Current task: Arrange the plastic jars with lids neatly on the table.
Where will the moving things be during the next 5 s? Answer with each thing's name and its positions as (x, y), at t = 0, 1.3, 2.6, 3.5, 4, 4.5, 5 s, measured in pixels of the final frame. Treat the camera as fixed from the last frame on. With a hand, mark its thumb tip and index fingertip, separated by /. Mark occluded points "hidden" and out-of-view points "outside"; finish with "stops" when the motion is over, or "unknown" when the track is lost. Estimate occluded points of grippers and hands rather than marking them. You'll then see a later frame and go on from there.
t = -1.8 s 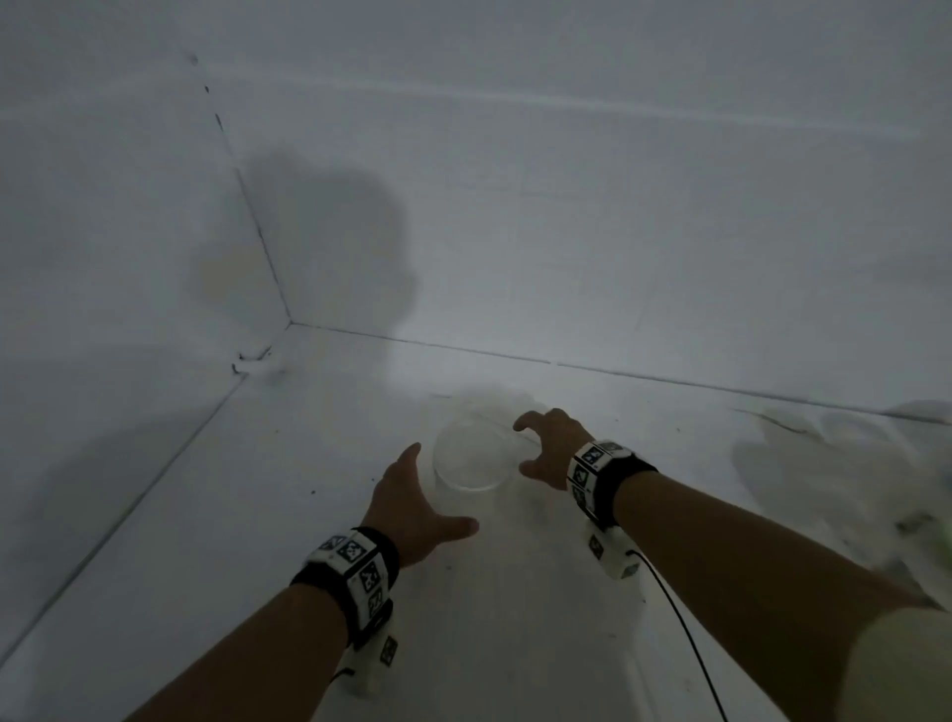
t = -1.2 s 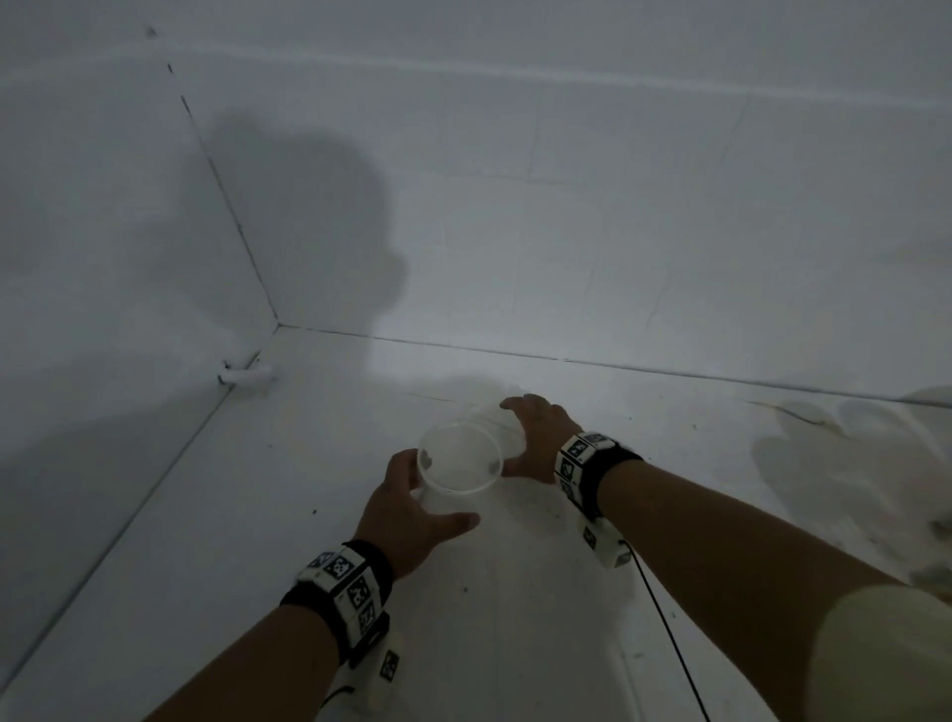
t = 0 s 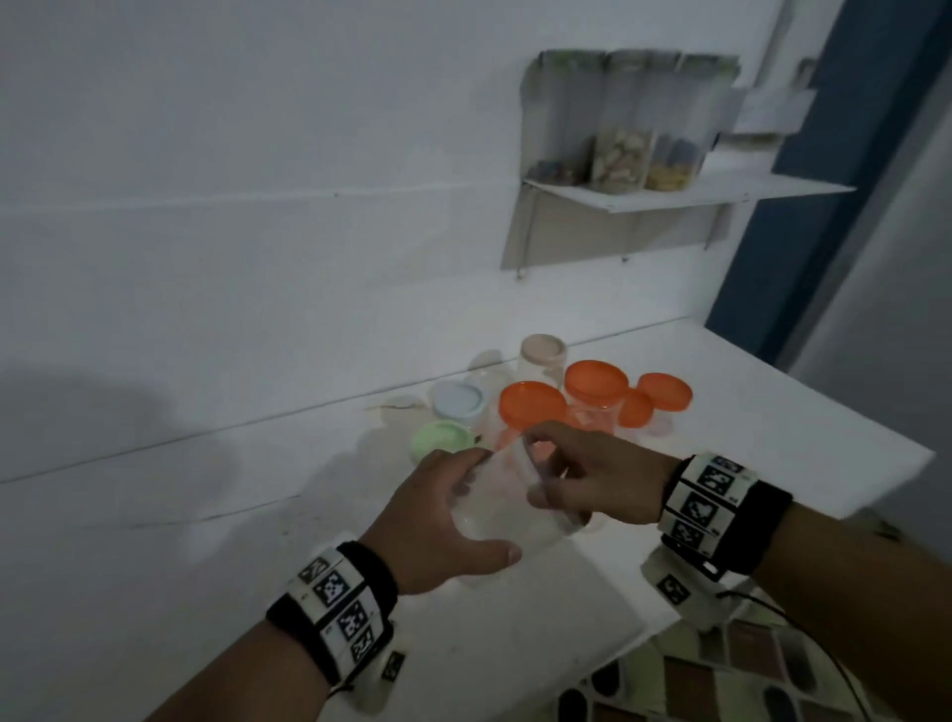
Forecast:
clear jar with clear lid: (491, 503) (618, 420) (586, 471) (586, 471) (586, 471) (586, 471) hidden
small orange-lidded jar: (632, 412) (632, 412) (635, 401) (614, 346) (598, 326) stops
small orange-lidded jar: (663, 400) (663, 400) (666, 392) (643, 338) (631, 319) stops
left hand: (520, 554)/(497, 451) (687, 442)/(615, 408) (663, 430)/(648, 408) (643, 377)/(619, 344) (627, 363)/(604, 329) (651, 317)/(638, 313) (594, 401)/(517, 393)
right hand: (526, 496)/(520, 451) (688, 370)/(693, 394) (681, 406)/(661, 382) (655, 350)/(639, 337) (639, 347)/(629, 322) (640, 339)/(630, 327) (635, 405)/(600, 363)

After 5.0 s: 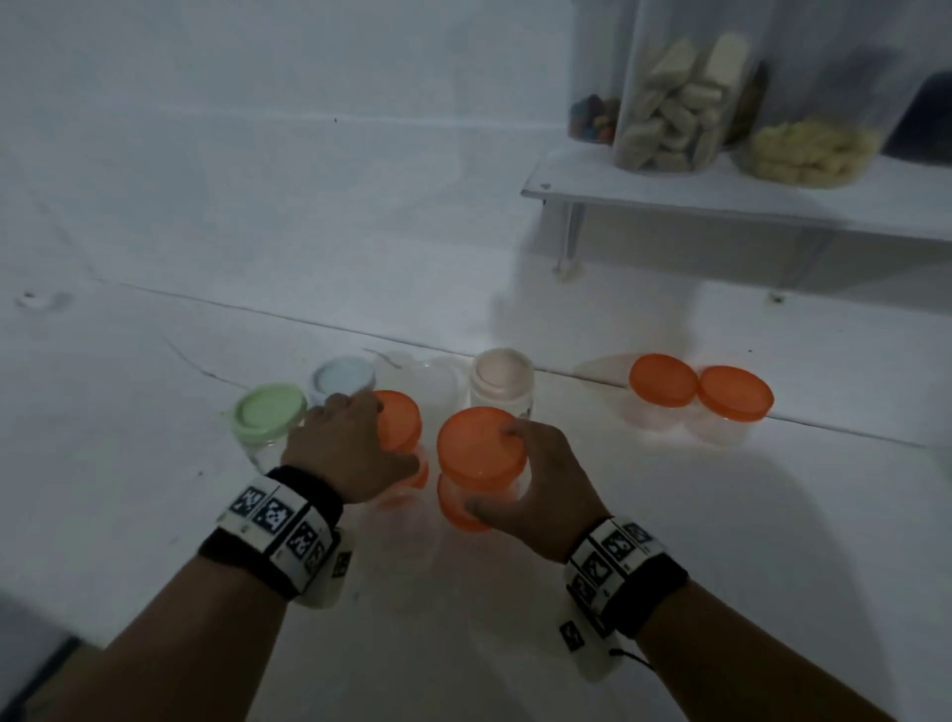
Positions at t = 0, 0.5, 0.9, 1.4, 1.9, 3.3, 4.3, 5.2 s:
orange-lidded jar: (393, 426) (513, 372) (680, 364) (677, 344) stops
orange-lidded jar: (480, 453) (629, 410) (770, 383) (758, 355) stops
large orange-lidded jar: (400, 481) (400, 481) (400, 481) (400, 481) (400, 481) (662, 319) (717, 295) (699, 297)
large orange-lidded jar: (472, 506) (472, 506) (472, 506) (472, 506) (472, 506) (781, 365) (791, 312) (789, 313)
left hand: (423, 465)/(370, 403) (537, 416)/(505, 349) (701, 394)/(670, 344) (699, 364)/(674, 324) (651, 347)/(638, 339) (697, 339)/(652, 296) (759, 302)/(738, 267) (315, 493)/(318, 433)
right hand: (468, 508)/(503, 425) (604, 449)/(659, 392) (743, 406)/(802, 372) (743, 378)/(785, 345) (698, 391)/(707, 379) (760, 385)/(825, 336) (778, 326)/(848, 285) (358, 594)/(389, 478)

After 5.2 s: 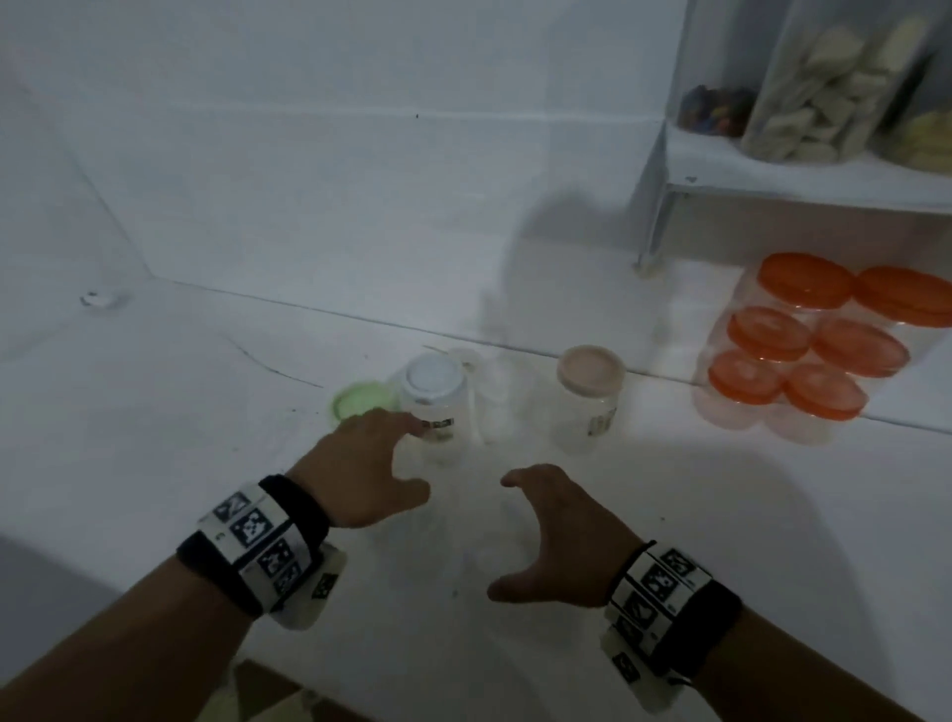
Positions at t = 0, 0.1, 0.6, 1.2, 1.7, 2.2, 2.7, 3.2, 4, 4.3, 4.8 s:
clear jar with clear lid: (503, 554) (503, 554) (587, 507) (695, 407) (670, 383) stops
clear jar with clear lid: (409, 529) (409, 529) (490, 494) (701, 332) (706, 325) (711, 309) (696, 321) stops
wide clear jar with clear lid: (509, 399) (509, 399) (509, 399) (509, 399) (509, 399) (509, 399) (509, 399) (509, 399) (522, 415) (692, 347) (741, 268)
left hand: (432, 490)/(423, 430) (424, 538)/(413, 448) (499, 531)/(493, 445) (724, 359)/(698, 291) (722, 348)/(692, 301) (731, 329)/(700, 286) (688, 283)/(658, 263) (450, 348)/(428, 330) (511, 343)/(513, 317) (684, 412)/(672, 345) (758, 291)/(697, 255)
right hand: (488, 592)/(498, 476) (475, 593)/(493, 482) (559, 541)/(605, 467) (676, 419)/(729, 383) (669, 411)/(698, 421) (680, 394)/(690, 400) (683, 403)/(685, 415) (530, 381)/(528, 367) (496, 440)/(544, 396) (673, 373)/(752, 301) (798, 347)/(839, 299)

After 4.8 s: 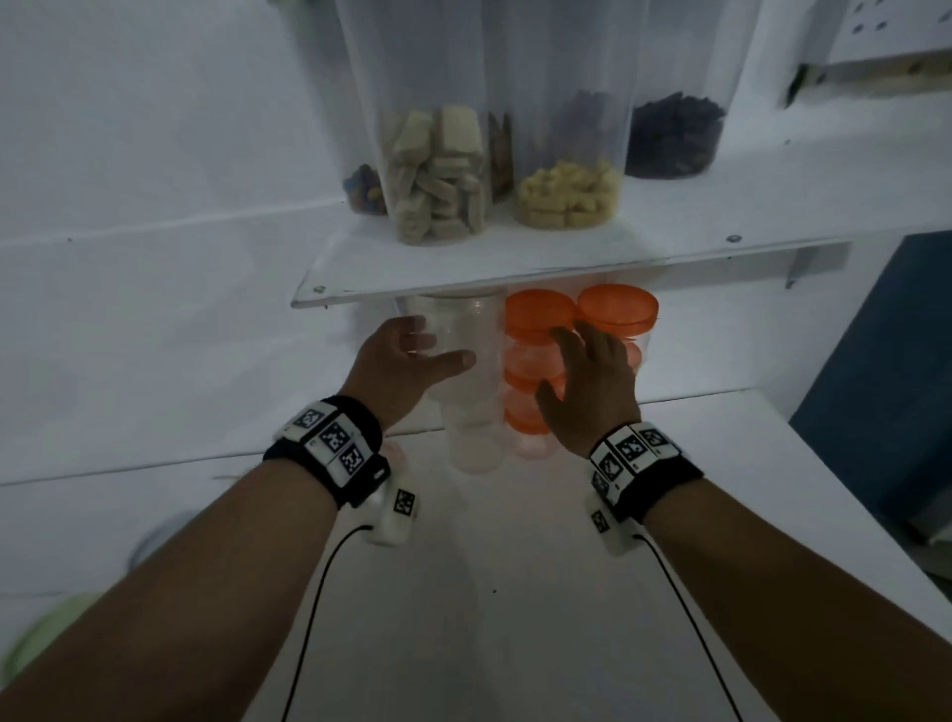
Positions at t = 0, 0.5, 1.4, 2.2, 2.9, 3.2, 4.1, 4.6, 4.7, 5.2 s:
wide clear jar with clear lid: (461, 330) (461, 328) (461, 333) (452, 312) stops
green-lidded jar: (45, 633) (45, 633) (45, 633) (45, 633) (45, 633) (45, 633) (45, 633) (45, 633) (45, 633) (62, 664)
blue-lidded jar: (161, 539) (161, 539) (161, 539) (172, 558) (181, 573) (237, 533) (559, 441) stops
pink-lidded jar: (378, 479) (378, 479) (378, 479) (378, 479) (382, 486) (429, 471) (627, 427) stops
left hand: (473, 355)/(425, 324) (471, 323)/(418, 292) (488, 352)/(424, 323) (299, 406)/(289, 400) (179, 618)/(195, 496) (231, 562)/(250, 468) (576, 461)/(536, 397) (504, 439)/(483, 413) (396, 454)/(385, 440) outside/(26, 678)
right hand: (541, 386)/(558, 331) (541, 362)/(566, 309) (592, 358)/(650, 306) (447, 464)/(456, 434) (348, 508)/(413, 437) (394, 502)/(458, 434) (599, 451)/(653, 408) (563, 465)/(588, 431) (458, 495)/(467, 469) outside/(80, 584)

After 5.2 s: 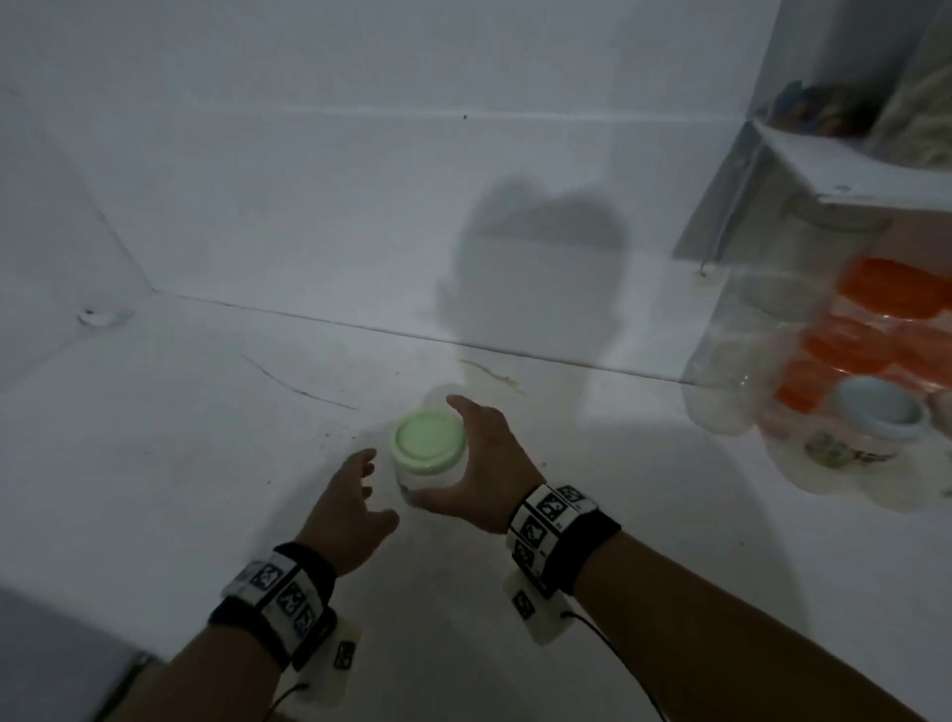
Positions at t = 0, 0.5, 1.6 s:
green-lidded jar: (430, 453) (581, 440) (761, 408)
left hand: (400, 518)/(375, 456) (507, 537)/(490, 478) (641, 638)/(595, 539)
right hand: (412, 495)/(451, 399) (557, 465)/(621, 404) (743, 417)/(825, 387)

